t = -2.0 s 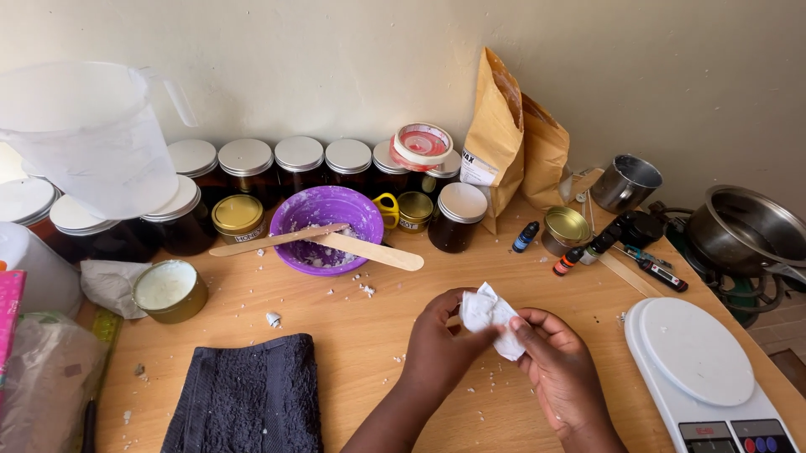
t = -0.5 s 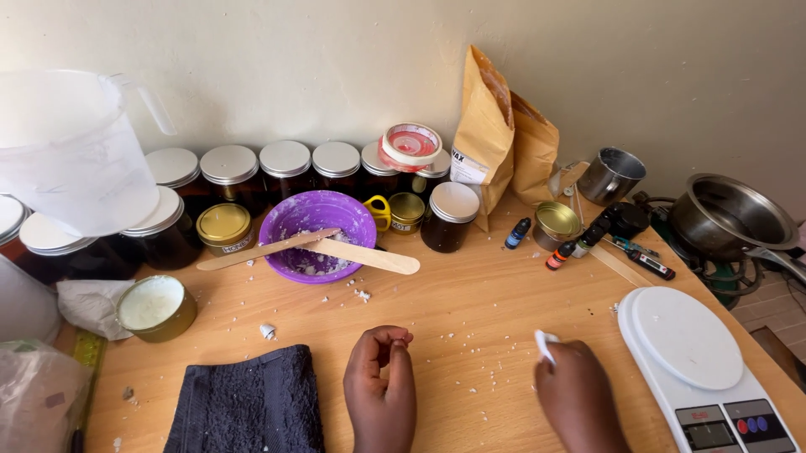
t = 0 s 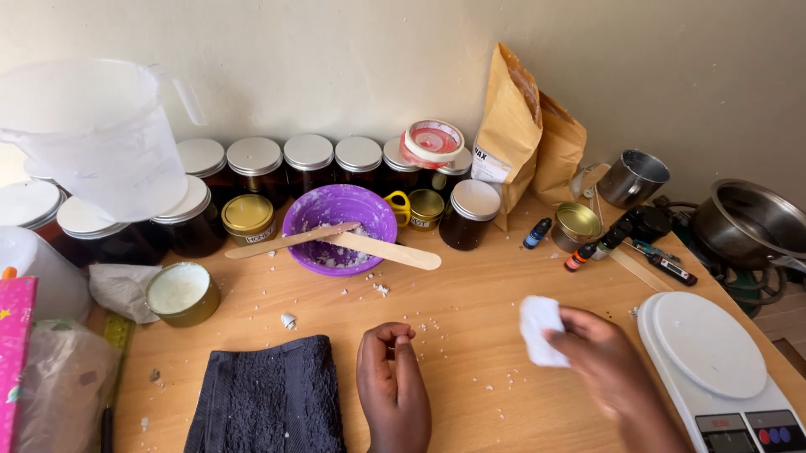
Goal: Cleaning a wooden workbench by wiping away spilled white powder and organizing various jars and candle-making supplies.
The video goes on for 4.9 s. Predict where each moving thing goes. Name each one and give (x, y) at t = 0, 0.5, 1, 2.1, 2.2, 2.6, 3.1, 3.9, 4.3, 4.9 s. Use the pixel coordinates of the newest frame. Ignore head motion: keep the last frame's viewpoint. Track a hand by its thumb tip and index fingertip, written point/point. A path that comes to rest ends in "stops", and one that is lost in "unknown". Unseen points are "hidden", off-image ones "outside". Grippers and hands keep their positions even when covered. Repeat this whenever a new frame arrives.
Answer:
white paper tissue: (542, 331) (484, 372) (573, 301) (435, 365) (411, 324) (530, 287) (572, 294) (504, 275) (540, 321) (543, 333)
small blue-label bottle: (536, 233) (536, 233) (536, 233) (536, 233) (536, 233) (536, 233) (536, 233) (536, 233) (536, 233) (584, 254)
small orange-label bottle: (579, 257) (579, 257) (579, 257) (579, 257) (579, 257) (579, 257) (615, 263) (613, 271) stops
left hand: (398, 341)/(410, 333) (395, 339)/(406, 330) (398, 340)/(411, 330) (398, 339)/(408, 329) (398, 342)/(409, 331) (408, 345)/(422, 338) (411, 340)/(423, 334) stops
right hand: (548, 335)/(542, 311) (487, 373)/(485, 359) (587, 312)/(573, 291) (436, 362)/(423, 359) (413, 331)/(400, 328) (537, 291)/(531, 268) (582, 293)/(581, 268) (515, 266)/(545, 236) (540, 299)/(531, 306) (595, 266)/(602, 260)

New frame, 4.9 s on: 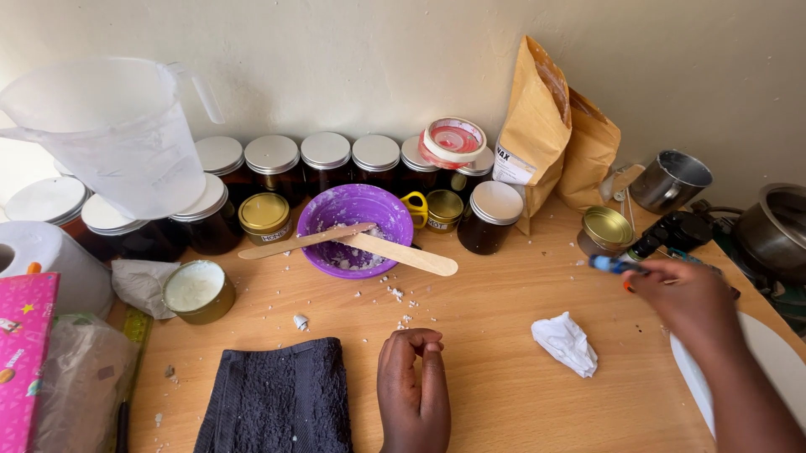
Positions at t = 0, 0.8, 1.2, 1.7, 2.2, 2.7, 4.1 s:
white paper tissue: (564, 344) (564, 344) (564, 344) (557, 354) (562, 357) (562, 357) (549, 212)
small blue-label bottle: (616, 266) (681, 268) (672, 272) stops
left hand: (428, 348)/(440, 343) (455, 357)/(461, 349) (500, 326)/(505, 318) (490, 280)/(495, 274) (498, 283)/(502, 281) (484, 282)/(492, 279) (510, 284)/(516, 278)
right hand: (626, 275)/(635, 269) (667, 273)/(686, 266) (596, 335)/(603, 317) (562, 353)/(562, 342) (535, 391)/(551, 401) (520, 440)/(532, 452) (549, 236)/(541, 227)

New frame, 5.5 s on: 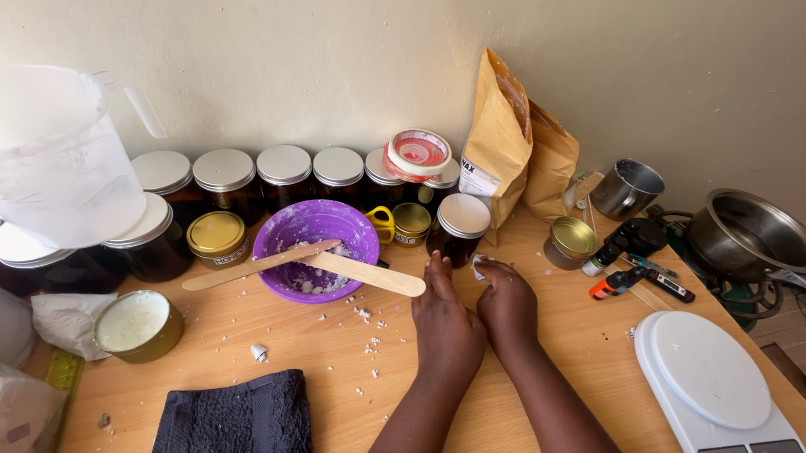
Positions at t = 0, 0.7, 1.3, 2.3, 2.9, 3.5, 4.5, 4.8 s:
white paper tissue: (479, 267) (510, 257) (533, 250) (544, 279) (463, 292) (420, 266) (404, 266) (399, 276)
left hand: (456, 319)/(437, 256) (459, 317)/(443, 259) (455, 325)/(446, 259) (454, 323)/(444, 260) (462, 314)/(459, 279) (435, 341)/(430, 291) (305, 307)/(301, 283) (301, 300)/(305, 292)
right hand: (498, 289)/(474, 265) (457, 299)/(441, 281) (535, 274)/(534, 253) (556, 290)/(539, 268) (472, 294)/(457, 280) (430, 271)/(418, 255) (429, 275)/(401, 257) (421, 277)/(389, 263)

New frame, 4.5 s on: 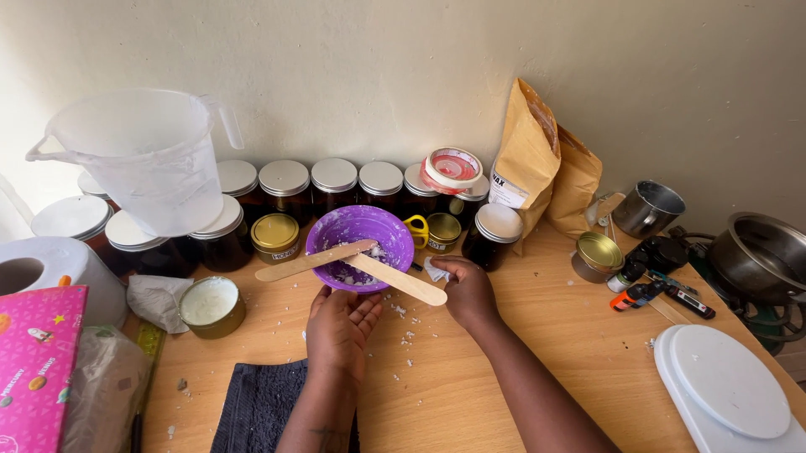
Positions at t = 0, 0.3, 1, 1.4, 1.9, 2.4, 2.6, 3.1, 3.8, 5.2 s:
white paper tissue: (435, 269) (429, 278) (416, 308) (504, 300) (430, 305) (532, 327) (506, 341) (457, 333) (389, 322) (384, 321)
purple plastic bowl: (359, 249) (358, 249) (341, 250) (333, 244) (331, 238) (363, 241) (366, 239) (431, 252) (444, 259) (445, 274)
wax-stained wooden stick: (316, 259) (314, 259) (298, 267) (288, 266) (282, 260) (314, 256) (316, 253) (380, 251) (403, 262) (400, 283)
pale wooden stick: (395, 278) (391, 278) (381, 277) (375, 271) (374, 264) (403, 275) (406, 276) (462, 299) (486, 284) (488, 304)
dark folded towel: (262, 405) (262, 405) (262, 405) (262, 405) (262, 405) (262, 405) (262, 405) (262, 405) (262, 405) (272, 389)
left hand: (350, 297)/(345, 278) (347, 291)/(349, 286) (336, 284)/(325, 270) (328, 282)/(319, 264) (324, 277)/(317, 262) (349, 278)/(347, 262) (351, 277)/(350, 263) (404, 281)/(408, 275) (429, 283)/(413, 272) (286, 420)/(264, 409)
right hand: (456, 279)/(431, 261) (448, 281)/(420, 266) (432, 300)/(405, 305) (516, 299)/(495, 285) (448, 319)/(430, 291) (555, 340)/(528, 309) (519, 356)/(504, 324) (419, 308)/(402, 277) (394, 299)/(383, 280) (403, 345)/(386, 304)

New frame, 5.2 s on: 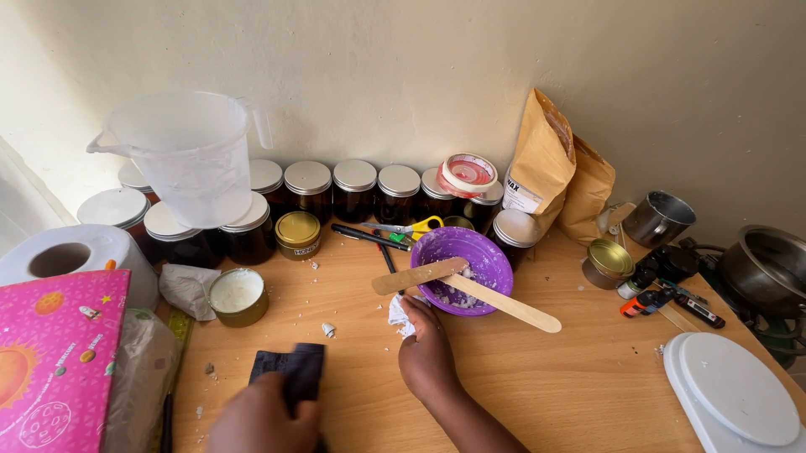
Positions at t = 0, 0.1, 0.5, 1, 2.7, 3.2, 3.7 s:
white paper tissue: (401, 316) (399, 314) (362, 310) (396, 339) (316, 321) (315, 324) (324, 309)
dark folded towel: (292, 376) (273, 389) (261, 385) (253, 378) (250, 405) stops
left hand: (307, 405)/(286, 394) (262, 414)/(244, 411) (269, 406)/(262, 349) (313, 400)/(307, 380) unknown
right hand: (418, 340)/(402, 300) (419, 340)/(398, 299) (390, 332)/(352, 298) (425, 354)/(384, 339) (324, 341)/(321, 299) (331, 329)/(323, 297) (343, 308)/(324, 287)

